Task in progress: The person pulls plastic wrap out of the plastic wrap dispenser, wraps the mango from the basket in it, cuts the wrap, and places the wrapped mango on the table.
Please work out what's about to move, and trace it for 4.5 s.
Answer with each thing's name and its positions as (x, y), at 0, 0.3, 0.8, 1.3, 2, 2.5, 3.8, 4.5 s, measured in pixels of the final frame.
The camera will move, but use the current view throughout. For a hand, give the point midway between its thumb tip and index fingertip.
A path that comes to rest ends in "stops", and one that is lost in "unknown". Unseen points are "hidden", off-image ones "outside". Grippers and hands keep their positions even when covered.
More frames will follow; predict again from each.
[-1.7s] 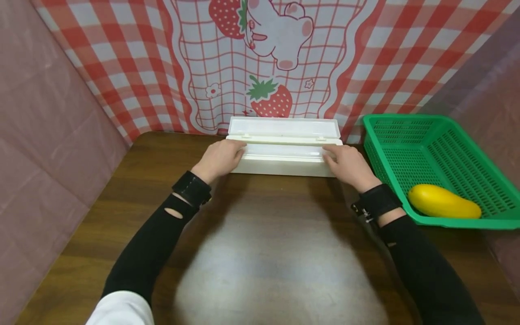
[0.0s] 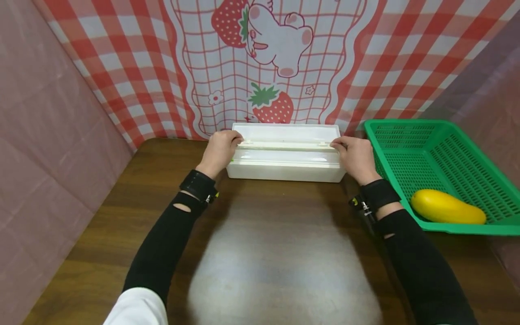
clear plastic wrap sheet: (286, 152) (286, 151) (287, 142) (288, 138) (293, 130) (291, 142) (288, 196) (286, 197)
left hand: (247, 140) (247, 135) (244, 126) (242, 118) (238, 107) (235, 128) (240, 222) (243, 230)
right hand: (336, 143) (339, 139) (344, 131) (349, 123) (362, 111) (368, 130) (342, 227) (336, 236)

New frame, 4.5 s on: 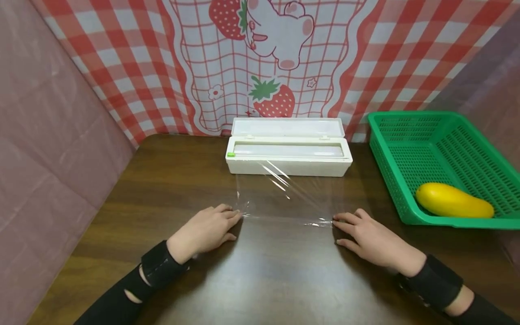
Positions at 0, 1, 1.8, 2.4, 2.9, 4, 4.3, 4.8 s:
yellow mango: (452, 200) (452, 200) (446, 200) (440, 199) (436, 186) (290, 186) (283, 190) (281, 193)
right hand: (339, 232) (381, 210) (432, 196) (432, 200) (426, 184) (287, 187) (277, 192) (272, 194)

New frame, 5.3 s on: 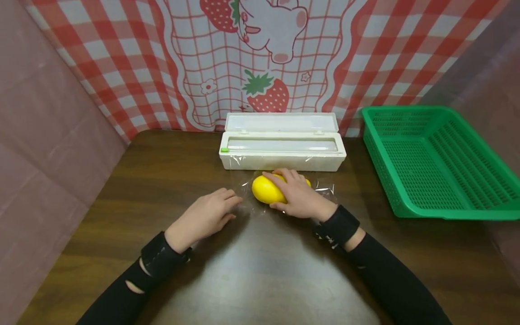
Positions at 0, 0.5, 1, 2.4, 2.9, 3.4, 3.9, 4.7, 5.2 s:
clear plastic wrap sheet: (284, 194) (291, 189) (293, 186) (295, 191) (294, 191) (294, 191) (292, 191) (280, 182) (278, 181)
left hand: (245, 210) (262, 190) (272, 173) (277, 177) (278, 177) (278, 177) (279, 178) (280, 179) (278, 175)
right hand: (271, 189) (272, 190) (276, 191) (336, 215) (335, 215) (335, 210) (334, 210) (316, 181) (306, 179)

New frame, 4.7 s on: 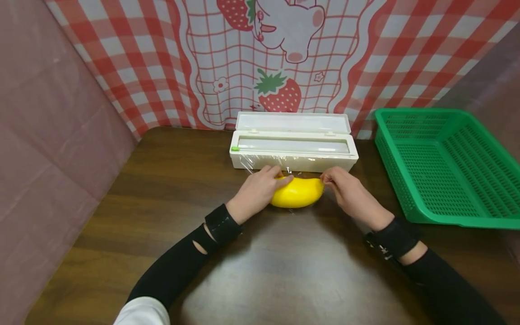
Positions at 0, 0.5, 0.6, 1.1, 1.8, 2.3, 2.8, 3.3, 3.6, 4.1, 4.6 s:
yellow mango: (297, 192) (294, 192) (294, 192) (294, 191) (293, 193) (292, 189) (292, 180) stops
clear plastic wrap sheet: (295, 183) (294, 183) (293, 183) (293, 183) (293, 183) (292, 181) (292, 175) stops
left hand: (291, 180) (289, 176) (282, 172) (280, 172) (280, 194) (281, 187) (281, 174) (280, 171) (280, 167) (278, 166) (275, 167)
right hand: (328, 183) (317, 181) (317, 182) (316, 186) (314, 193) (311, 189) (312, 181) (309, 175) (311, 172) (305, 177) (305, 178)

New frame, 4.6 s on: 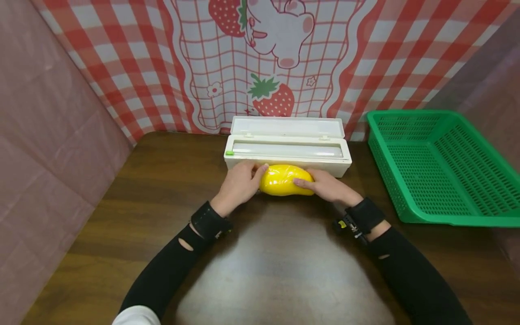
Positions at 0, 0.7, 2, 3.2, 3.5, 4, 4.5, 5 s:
left hand: (269, 169) (287, 184) (283, 183) (276, 181) (276, 182) (278, 178) (277, 173) (276, 173)

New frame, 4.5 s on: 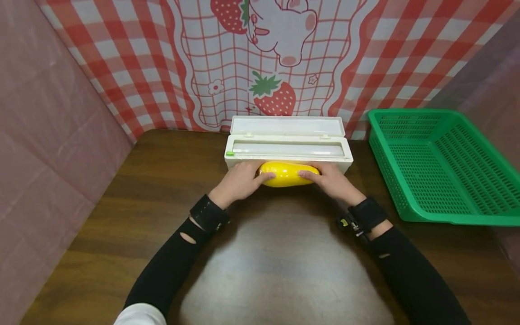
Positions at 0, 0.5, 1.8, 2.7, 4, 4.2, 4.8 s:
left hand: (278, 171) (277, 171) (274, 167) (265, 164) (286, 180) (286, 178) (280, 173)

